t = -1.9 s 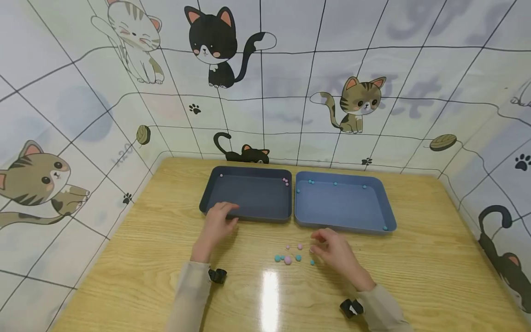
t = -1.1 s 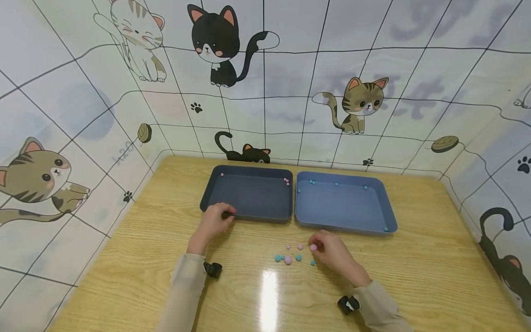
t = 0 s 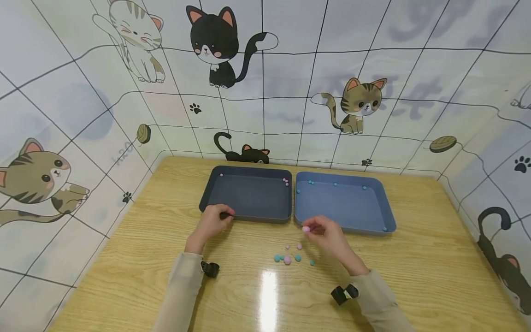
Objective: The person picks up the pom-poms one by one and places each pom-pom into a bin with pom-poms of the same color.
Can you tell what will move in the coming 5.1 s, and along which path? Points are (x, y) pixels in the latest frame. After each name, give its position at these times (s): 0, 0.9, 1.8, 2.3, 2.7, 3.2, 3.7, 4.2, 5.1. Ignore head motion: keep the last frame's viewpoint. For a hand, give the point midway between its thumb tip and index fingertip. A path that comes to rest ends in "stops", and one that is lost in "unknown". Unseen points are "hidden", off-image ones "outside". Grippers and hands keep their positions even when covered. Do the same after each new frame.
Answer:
medium pink pom-pom: (305, 229) (287, 206) (269, 191) (263, 188) (260, 187) (260, 188) hidden hidden hidden
right hand: (306, 230) (288, 205) (270, 191) (264, 187) (262, 186) (262, 186) (264, 184) (266, 186) (280, 205)

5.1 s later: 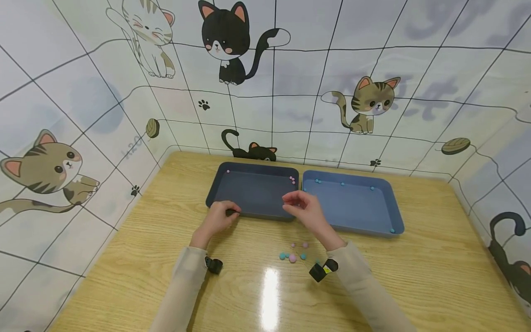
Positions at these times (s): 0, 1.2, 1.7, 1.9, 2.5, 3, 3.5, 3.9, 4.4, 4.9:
small pink pom-pom: (304, 244) (304, 244) (305, 244) (305, 244) (305, 244) (304, 243) (299, 233) (295, 224) (290, 214) (282, 203)
right hand: (287, 203) (303, 233) (305, 240) (305, 241) (304, 243) (304, 241) (299, 232) (296, 222) (291, 211) (283, 201)

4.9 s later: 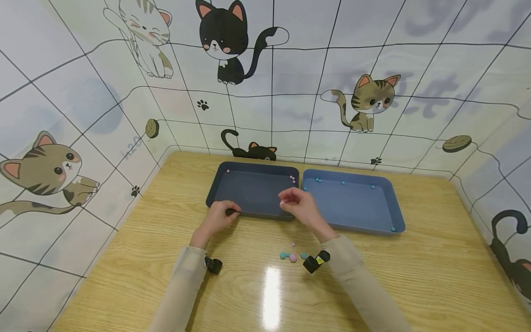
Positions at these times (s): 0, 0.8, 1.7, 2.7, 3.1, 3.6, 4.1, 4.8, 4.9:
small pink pom-pom: (282, 203) (273, 192) hidden (236, 204) stops
right hand: (283, 201) (275, 190) (272, 185) (279, 192) (283, 204) (289, 221) (294, 239) (291, 253) (291, 253)

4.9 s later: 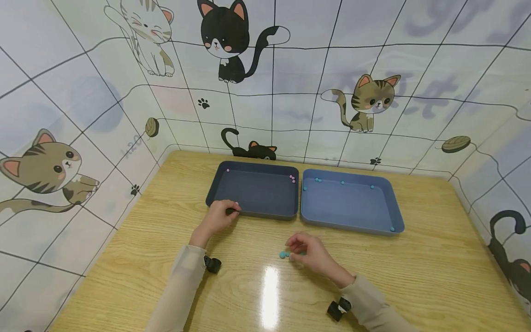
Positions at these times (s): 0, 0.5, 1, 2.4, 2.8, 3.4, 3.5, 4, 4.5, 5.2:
large pink pom-pom: (292, 256) (292, 255) (293, 248) (282, 196) (277, 192) (271, 188) (271, 188) (241, 206) stops
right hand: (291, 252) (292, 254) (292, 247) (284, 194) (279, 189) (273, 185) (274, 184) (274, 181) (279, 187) (288, 201)

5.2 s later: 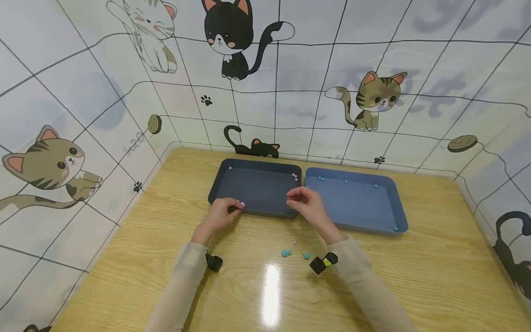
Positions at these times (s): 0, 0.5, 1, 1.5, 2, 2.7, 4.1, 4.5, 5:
tiny pink pom-pom: (295, 243) (295, 243) (295, 242) (294, 241) (294, 241) (289, 218) (273, 189) (229, 188) (229, 188)
right hand: (291, 199) (293, 220) (295, 235) (294, 240) (294, 240) (290, 216) (278, 182) (279, 182) (283, 186)

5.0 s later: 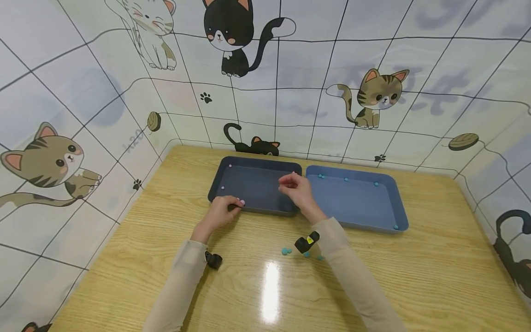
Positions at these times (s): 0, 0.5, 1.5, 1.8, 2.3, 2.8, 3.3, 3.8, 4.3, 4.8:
small teal pom-pom: (290, 251) (290, 251) (290, 251) (290, 251) (290, 251) (290, 251) (290, 250) (291, 250) (291, 249) (302, 242)
left hand: (244, 209) (245, 209) (259, 209) (268, 209) (283, 216) (295, 227) (300, 244) (296, 249) (296, 250) (306, 241)
right hand: (283, 184) (292, 190) (316, 206) (328, 209) (354, 211) (361, 218) (364, 223) stops

